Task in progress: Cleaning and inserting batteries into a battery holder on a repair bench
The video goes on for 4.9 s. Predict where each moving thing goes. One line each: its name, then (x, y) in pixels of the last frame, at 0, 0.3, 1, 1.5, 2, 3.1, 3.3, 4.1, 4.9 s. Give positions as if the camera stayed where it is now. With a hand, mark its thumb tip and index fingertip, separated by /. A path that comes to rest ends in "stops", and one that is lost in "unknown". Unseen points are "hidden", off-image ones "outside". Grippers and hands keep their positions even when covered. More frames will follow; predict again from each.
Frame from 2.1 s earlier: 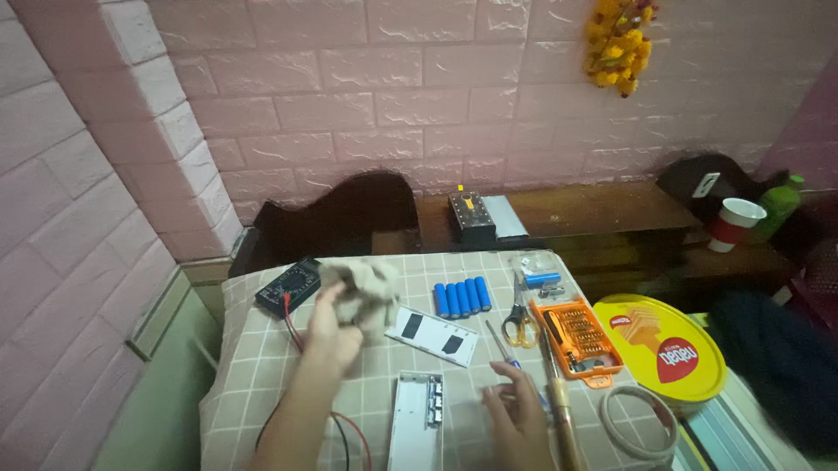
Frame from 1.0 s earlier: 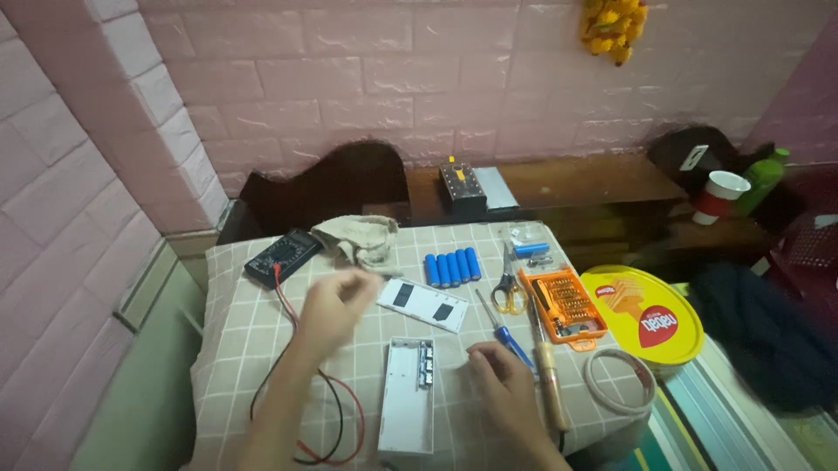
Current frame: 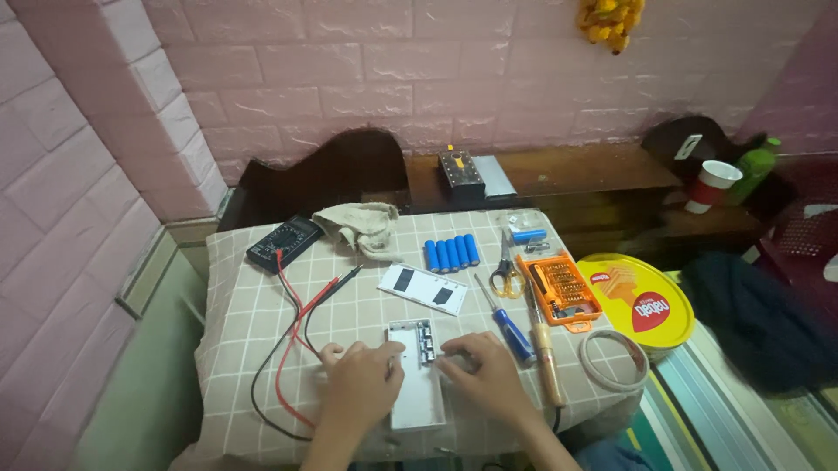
beige cloth: (359, 229) (359, 229) (376, 177) (466, 374) (451, 379) (465, 413) (467, 424) outside outside
white battery holder case: (414, 374) (391, 354) stops
blue cylindrical battery: (471, 249) (471, 249) (471, 249) (471, 249) (472, 249) (443, 356) (447, 365) (461, 400) (409, 390)
left hand: (394, 364)/(404, 355) (382, 311)/(379, 312) (377, 196)/(383, 170) (441, 354)/(450, 318) (428, 336)/(415, 373) (435, 364)/(450, 344) (445, 366)/(460, 351) (465, 419)/(465, 364) (427, 391)/(430, 373)
right hand: (439, 361)/(438, 349) (443, 354)/(441, 351) (449, 350)/(443, 351) (511, 268)/(507, 260) (476, 270)/(460, 233) (436, 420)/(445, 382) (435, 426)/(442, 352) (441, 445)/(463, 381) outside/(477, 359)

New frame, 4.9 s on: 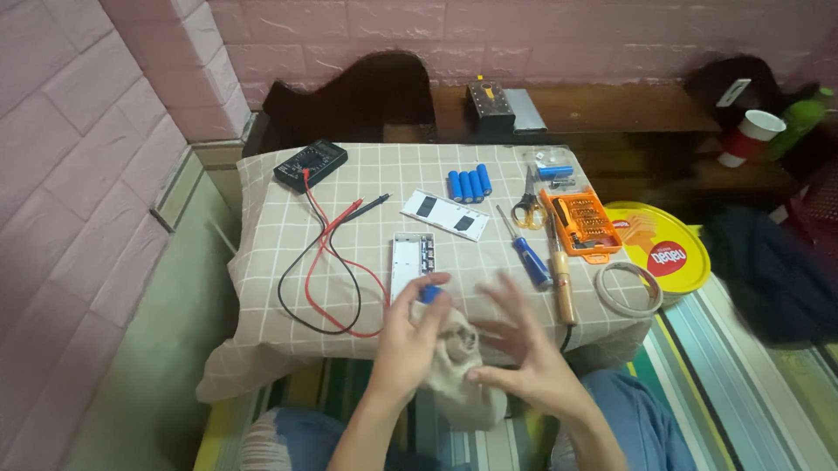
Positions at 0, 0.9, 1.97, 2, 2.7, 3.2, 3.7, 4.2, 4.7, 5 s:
beige cloth: (461, 369) (450, 373) (439, 377) (434, 380) (497, 354) (477, 366) (476, 376) (498, 349) (534, 368) (526, 374)
blue cylindrical battery: (429, 294) hidden (419, 336) (410, 334) (437, 347) (458, 347) (458, 352) (496, 340) (531, 328) (520, 336)
left hand: (447, 294)/(449, 281) (430, 328)/(432, 318) (394, 327)/(394, 320) (388, 326)/(387, 317) (408, 333)/(418, 329) (424, 337)/(430, 336) (424, 339)/(429, 337) (482, 329)/(481, 314) (527, 341)/(535, 319) (519, 348)/(529, 317)
right hand: (470, 376)/(497, 269) (461, 352)/(443, 328) (473, 386)/(466, 318) (463, 398)/(465, 318) (520, 329)/(529, 305) (468, 346)/(469, 351) (466, 347)/(466, 346) (493, 340)/(494, 332) (521, 338)/(520, 325) (514, 337)/(512, 322)

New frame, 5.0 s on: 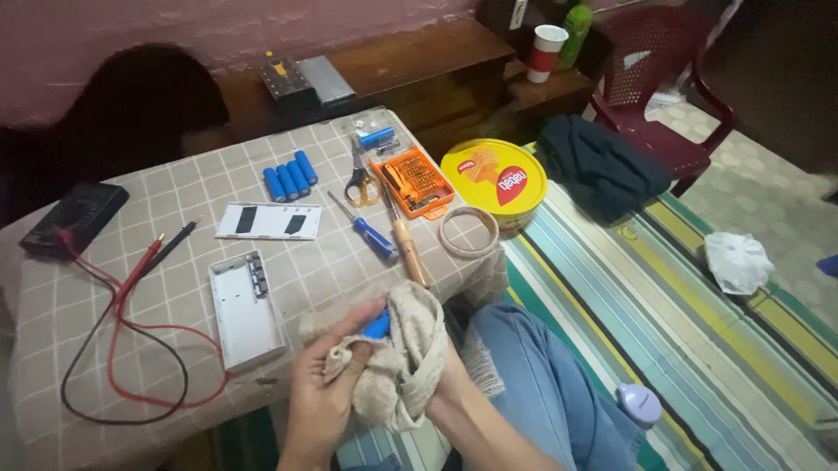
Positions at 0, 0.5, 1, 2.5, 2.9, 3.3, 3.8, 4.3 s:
beige cloth: (395, 360) (386, 343) (315, 347) hidden hidden (286, 345) (294, 390) (328, 365)
blue cylindrical battery: (376, 326) (346, 330) (302, 300) (337, 251) stops
blue cylindrical battery: (306, 167) (306, 167) (306, 167) (312, 168) (314, 163) (311, 203) (306, 264) (299, 340)
left hand: (372, 342)/(375, 305) (367, 345)/(347, 303) (233, 343)/(215, 303) unknown
right hand: (378, 325)/(374, 310) (351, 334)/(342, 314) (329, 307)/(325, 291) (328, 193)/(297, 144) (319, 193)/(298, 133) (262, 368)/(232, 301) (277, 420)/(296, 297) (382, 298)/(356, 297)

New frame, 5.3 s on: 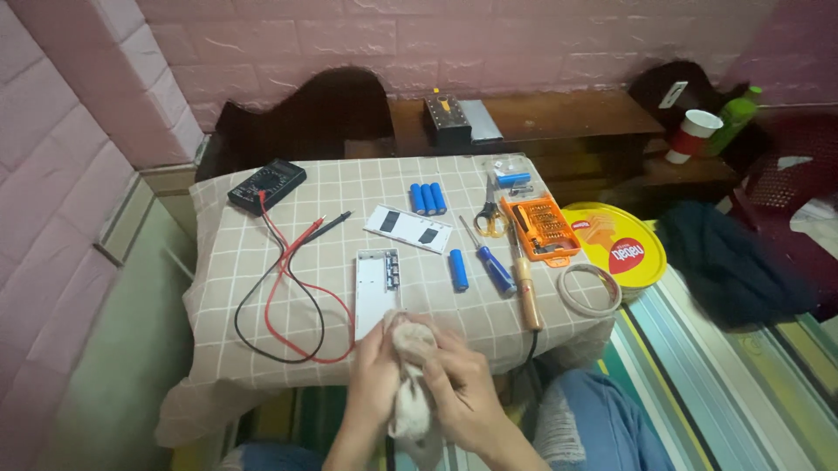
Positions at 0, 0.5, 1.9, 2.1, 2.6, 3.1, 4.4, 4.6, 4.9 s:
beige cloth: (412, 386) (435, 374) (419, 383) (430, 376) (412, 381) (427, 366) (354, 364) (348, 364) (416, 363)
blue cylindrical battery: hidden hidden (431, 339) (433, 343) (432, 336) (459, 327) (474, 267) stops
blue cylindrical battery: (439, 198) (439, 198) (439, 198) (439, 198) (439, 198) (439, 198) (439, 197) (446, 208) (436, 342)
left hand: (397, 321)/(414, 322) (426, 336)/(431, 302) (403, 334)/(412, 336) (428, 361)/(420, 330) (389, 340)/(394, 317) (404, 337)/(411, 329) unknown
right hand: (432, 356)/(418, 371) (442, 333)/(428, 302) (432, 360)/(426, 332) (444, 352)/(454, 341) (446, 353)/(442, 332) (479, 323)/(469, 314) (443, 219)/(427, 180) (440, 242)/(436, 194) (423, 359)/(424, 332)

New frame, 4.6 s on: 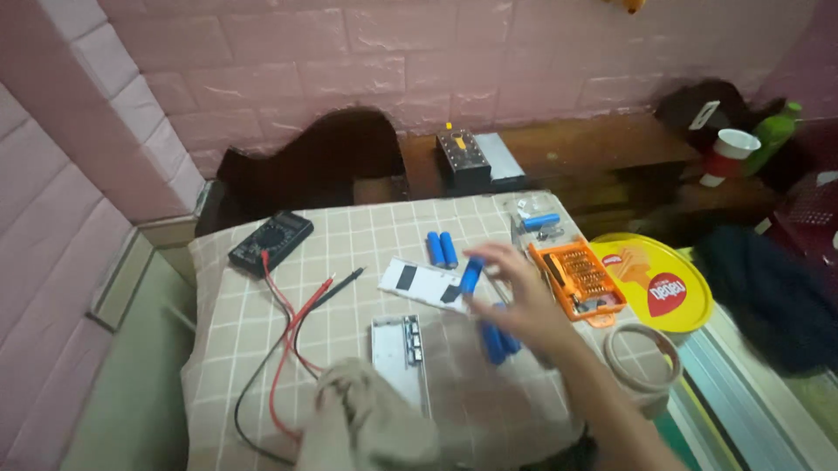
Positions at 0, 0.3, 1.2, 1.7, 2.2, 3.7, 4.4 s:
beige cloth: (360, 421) (438, 437) outside outside outside outside outside
blue cylindrical battery: (471, 275) (465, 440) outside outside outside outside outside
left hand: (384, 456)/(385, 443) (432, 449)/(430, 429) outside/(440, 463) outside outside outside outside
right hand: (466, 312)/(458, 256) outside/(455, 443) outside outside (489, 465)/outside outside outside

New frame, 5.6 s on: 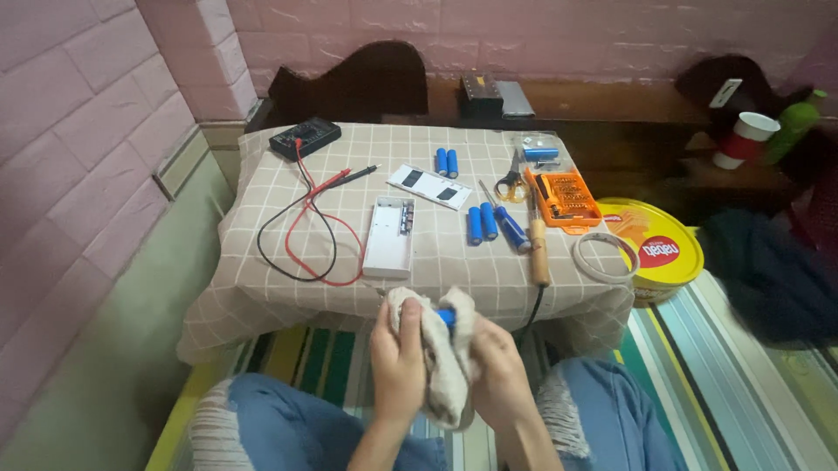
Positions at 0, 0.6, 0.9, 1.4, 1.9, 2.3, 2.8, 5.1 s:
beige cloth: (440, 356) (442, 374) (442, 370) (436, 371) (421, 365) (429, 368) (411, 376) hidden
blue cylindrical battery: (445, 318) (446, 336) (448, 324) (439, 331) (430, 341) (423, 349) (415, 358) (435, 214)
left hand: (414, 306)/(421, 315) (404, 310)/(419, 323) (408, 303)/(420, 315) (404, 317)/(404, 312) (419, 319)/(412, 336) (431, 325)/(415, 324) (398, 368)/(402, 353) unknown
right hand: (465, 324)/(447, 320) (460, 329)/(444, 317) (460, 331)/(443, 305) (450, 323)/(432, 313) (436, 338)/(434, 342) (440, 337)/(436, 332) (434, 325)/(427, 341) (447, 174)/(471, 138)

